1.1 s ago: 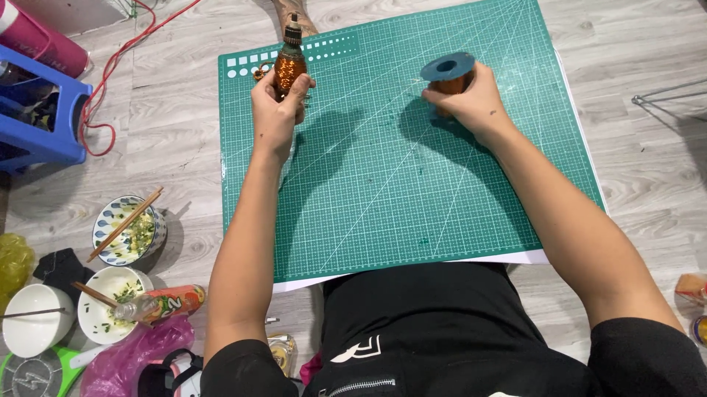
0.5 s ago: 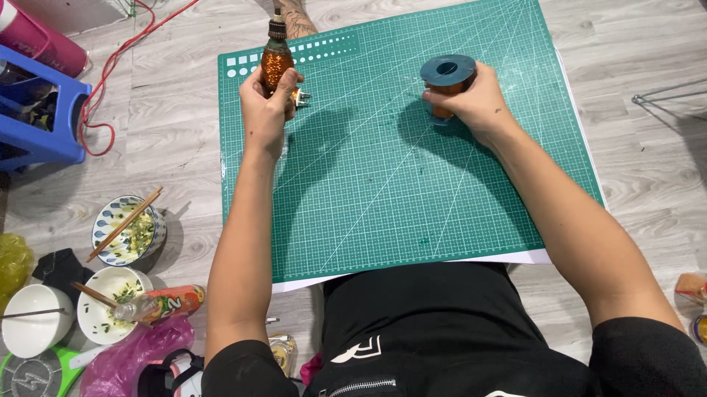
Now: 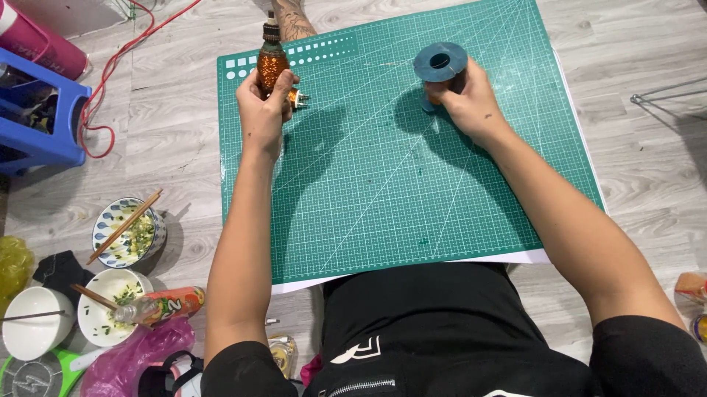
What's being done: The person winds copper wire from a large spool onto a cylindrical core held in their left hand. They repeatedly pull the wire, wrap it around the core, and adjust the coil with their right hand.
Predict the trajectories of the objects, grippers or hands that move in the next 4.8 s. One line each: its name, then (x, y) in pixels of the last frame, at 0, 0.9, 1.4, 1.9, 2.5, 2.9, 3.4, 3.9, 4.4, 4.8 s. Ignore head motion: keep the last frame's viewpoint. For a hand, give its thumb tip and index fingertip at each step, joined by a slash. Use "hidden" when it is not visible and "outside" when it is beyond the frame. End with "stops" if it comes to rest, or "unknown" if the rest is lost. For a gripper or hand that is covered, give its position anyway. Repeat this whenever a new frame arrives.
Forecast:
copper-wound motor armature core: (272, 64) (274, 66) (234, 63) (196, 68) (180, 69) (213, 67) (358, 106) (356, 105) (412, 160) (362, 107)
large blue spool of copper wire: (441, 77) (452, 74) (461, 71) (451, 75) (462, 62) (470, 58) stops
left hand: (292, 73)/(289, 75) (293, 74)/(291, 77) (252, 62)/(255, 71) (212, 65)/(214, 74) (197, 66)/(201, 75) (235, 68)/(237, 71) (375, 129)/(368, 98) (368, 127)/(358, 99) (392, 174)/(400, 145) (363, 127)/(352, 95)
right hand: (426, 88)/(429, 67) (436, 101)/(483, 7) (433, 85)/(500, 1) (441, 95)/(490, 4) (439, 84)/outside (429, 96)/outside (395, 146)/(412, 54) (395, 138)/(382, 131) (420, 104)/(414, 112) (398, 149)/(392, 149)

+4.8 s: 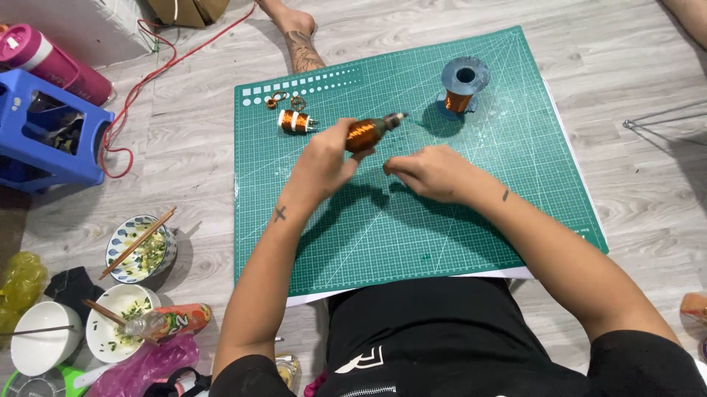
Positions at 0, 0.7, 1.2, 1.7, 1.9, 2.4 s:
copper-wound motor armature core: (365, 133) (405, 180) (370, 135) (377, 149) (393, 169) (400, 171)
large blue spool of copper wire: (462, 88) (462, 88) (460, 112) (458, 120) stops
left hand: (366, 151)/(356, 123) (388, 175)/(400, 163) (378, 150)/(368, 120) (372, 166)/(369, 138) (376, 181)/(387, 142) (393, 182)/(399, 147)
right hand: (398, 171)/(393, 171) (418, 137)/(416, 144) (394, 168)/(395, 167) (391, 169)/(392, 170) (403, 157)/(400, 159) (420, 144)/(413, 147)

